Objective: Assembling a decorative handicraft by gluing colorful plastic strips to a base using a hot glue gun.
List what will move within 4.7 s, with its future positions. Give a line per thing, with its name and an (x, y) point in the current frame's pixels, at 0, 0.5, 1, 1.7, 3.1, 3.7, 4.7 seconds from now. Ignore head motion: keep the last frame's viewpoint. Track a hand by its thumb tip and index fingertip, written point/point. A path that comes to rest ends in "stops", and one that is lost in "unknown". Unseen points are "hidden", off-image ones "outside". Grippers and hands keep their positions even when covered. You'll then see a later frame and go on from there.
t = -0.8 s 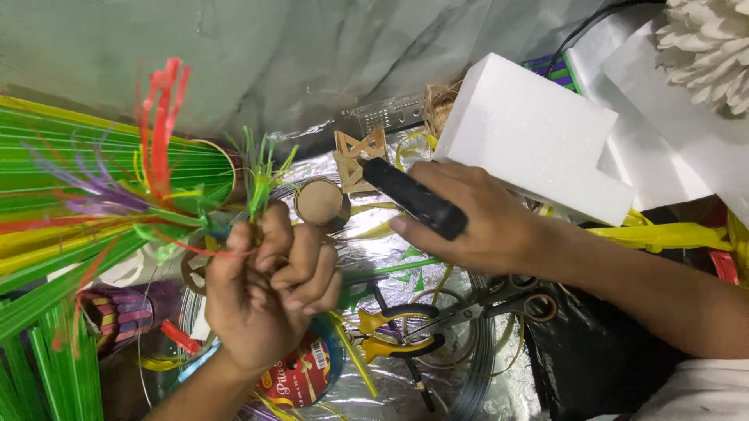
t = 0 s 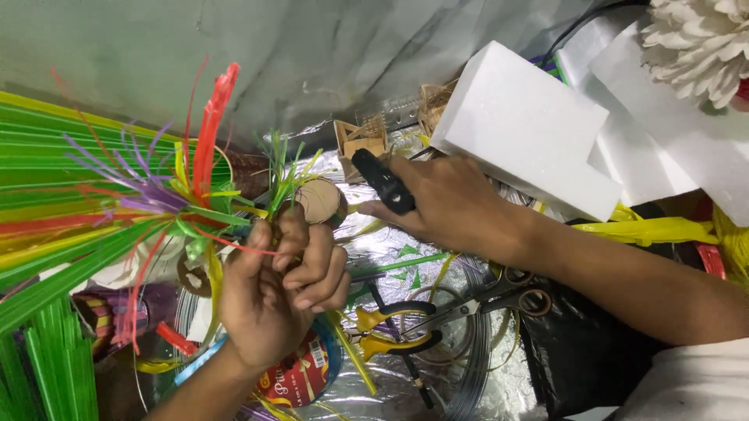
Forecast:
black hot glue gun: (384, 181) (381, 171) (369, 185) (369, 167) (369, 164) (370, 149) (382, 178)
multicolored plastic strip flower bunch: (197, 201) (206, 204) (211, 206) stops
left hand: (266, 244)/(283, 269) (271, 238)/(291, 270) (273, 230)/(294, 271) (276, 234)/(292, 273) (270, 233)/(289, 274) (270, 237)/(288, 276) (268, 239)/(288, 276)
right hand: (365, 209)/(388, 177) (362, 209)/(396, 165) (369, 223)/(384, 157) (350, 189)/(358, 133) (392, 176)/(388, 157) (378, 167)/(366, 113) (377, 197)/(399, 171)

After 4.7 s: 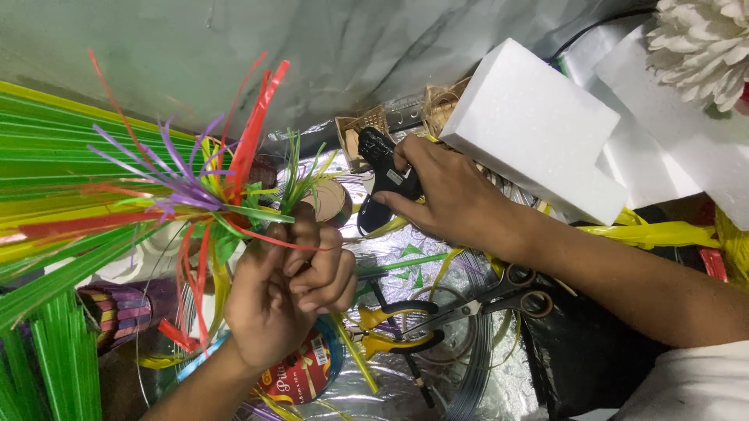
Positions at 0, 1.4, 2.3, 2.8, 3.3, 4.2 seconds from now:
multicolored plastic strip flower bunch: (222, 203) (222, 202) (230, 197) (260, 180) (273, 176) (398, 193)
left hand: (274, 237)/(293, 274) (271, 237)/(291, 274) (273, 234)/(287, 274) (271, 234)/(282, 271) (267, 222)/(316, 239) (365, 258)/(358, 264)
right hand: (381, 197)/(403, 171) (406, 199)/(413, 179) (417, 222)/(425, 201) (422, 318)/(407, 316) (395, 330)/(405, 335) (433, 329)/(424, 322)

